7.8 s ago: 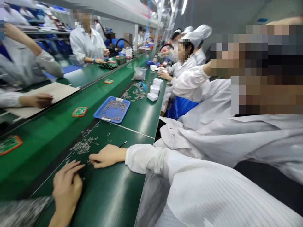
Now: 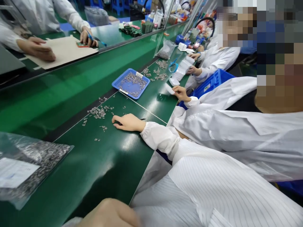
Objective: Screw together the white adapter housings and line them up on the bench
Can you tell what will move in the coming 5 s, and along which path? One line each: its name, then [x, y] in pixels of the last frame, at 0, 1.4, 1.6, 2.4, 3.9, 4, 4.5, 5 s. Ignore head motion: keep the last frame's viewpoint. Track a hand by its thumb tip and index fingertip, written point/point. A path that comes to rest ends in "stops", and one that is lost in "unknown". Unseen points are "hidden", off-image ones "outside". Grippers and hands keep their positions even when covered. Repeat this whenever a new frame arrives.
right hand: [115, 125]/[114, 122] [102, 118]/[104, 113] [104, 117]/[107, 114] [102, 132]/[97, 127] [103, 135]/[107, 134] [104, 134]/[106, 133] [103, 133]/[101, 131] [103, 131]/[102, 128]

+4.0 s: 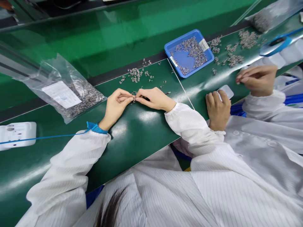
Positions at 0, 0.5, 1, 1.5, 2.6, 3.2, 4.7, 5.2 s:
left hand: [135, 99]/[130, 96] [135, 98]/[128, 94] [133, 97]/[128, 93] [133, 97]/[133, 91] [136, 100]/[135, 91] [128, 94]/[130, 89] [125, 91]/[123, 81] [130, 93]/[128, 86]
right hand: [136, 99]/[137, 99] [136, 98]/[133, 95] [136, 96]/[135, 93] [135, 96]/[136, 91] [135, 98]/[136, 93] [137, 93]/[138, 88] [131, 85]/[134, 83] [131, 92]/[132, 89]

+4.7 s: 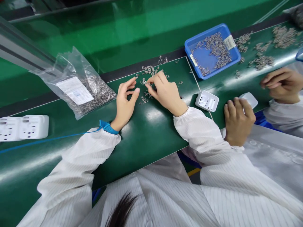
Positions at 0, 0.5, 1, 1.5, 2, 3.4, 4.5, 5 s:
left hand: [139, 91]/[138, 80] [144, 93]/[143, 85] [144, 95]/[139, 82] [144, 94]/[138, 83] [141, 91]/[136, 84] [137, 88]/[136, 80] [142, 91]/[140, 85] [142, 91]/[142, 91]
right hand: [146, 85]/[148, 82] [145, 92]/[145, 88] [146, 93]/[141, 86] [147, 95]/[141, 86] [147, 91]/[145, 87] [145, 86]/[143, 81] [145, 91]/[141, 85] [145, 89]/[142, 85]

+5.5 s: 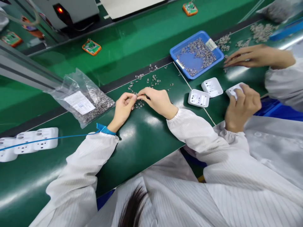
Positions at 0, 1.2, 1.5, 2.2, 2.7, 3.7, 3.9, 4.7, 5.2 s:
left hand: [138, 97]/[136, 98] [136, 103]/[129, 90] [135, 102]/[132, 92] [133, 99]/[133, 96] [134, 102]/[135, 98] [138, 99]/[139, 95] [138, 100]/[139, 96] [140, 100]/[137, 97] [140, 100]/[139, 99]
right hand: [138, 97]/[138, 95] [132, 108]/[132, 102] [136, 104]/[135, 102] [137, 100]/[137, 94] [136, 103]/[141, 100] [144, 99]/[140, 91] [144, 100]/[140, 93] [139, 101]/[134, 98] [142, 101]/[138, 96]

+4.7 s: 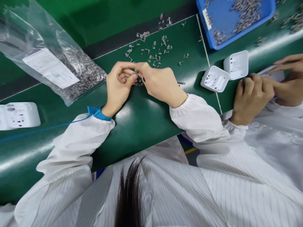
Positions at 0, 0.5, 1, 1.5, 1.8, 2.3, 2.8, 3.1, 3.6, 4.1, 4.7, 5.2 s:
bunch of small metal clips: [138, 79] [139, 77] [139, 75] [140, 77] [136, 76] [130, 79] [131, 80] [127, 82] [130, 83] [128, 82] [129, 82] [142, 79]
left hand: [141, 74]/[136, 68] [141, 74]/[140, 72] [141, 73]/[139, 69] [139, 74]/[140, 66] [140, 77]/[133, 62] [130, 82]/[128, 74] [130, 82]/[129, 76] [129, 83]/[123, 78] [133, 89]/[129, 78] [130, 84]/[123, 81] [131, 87]/[128, 83] [134, 90]/[129, 68]
right hand: [140, 75]/[133, 69] [144, 75]/[138, 67] [140, 74]/[139, 71] [142, 68]/[144, 73] [137, 73]/[137, 70] [133, 79]/[133, 79] [132, 81]/[132, 75] [133, 83]/[126, 75] [132, 82]/[131, 77] [134, 82]/[132, 78] [131, 83]/[132, 79] [144, 69]/[145, 53]

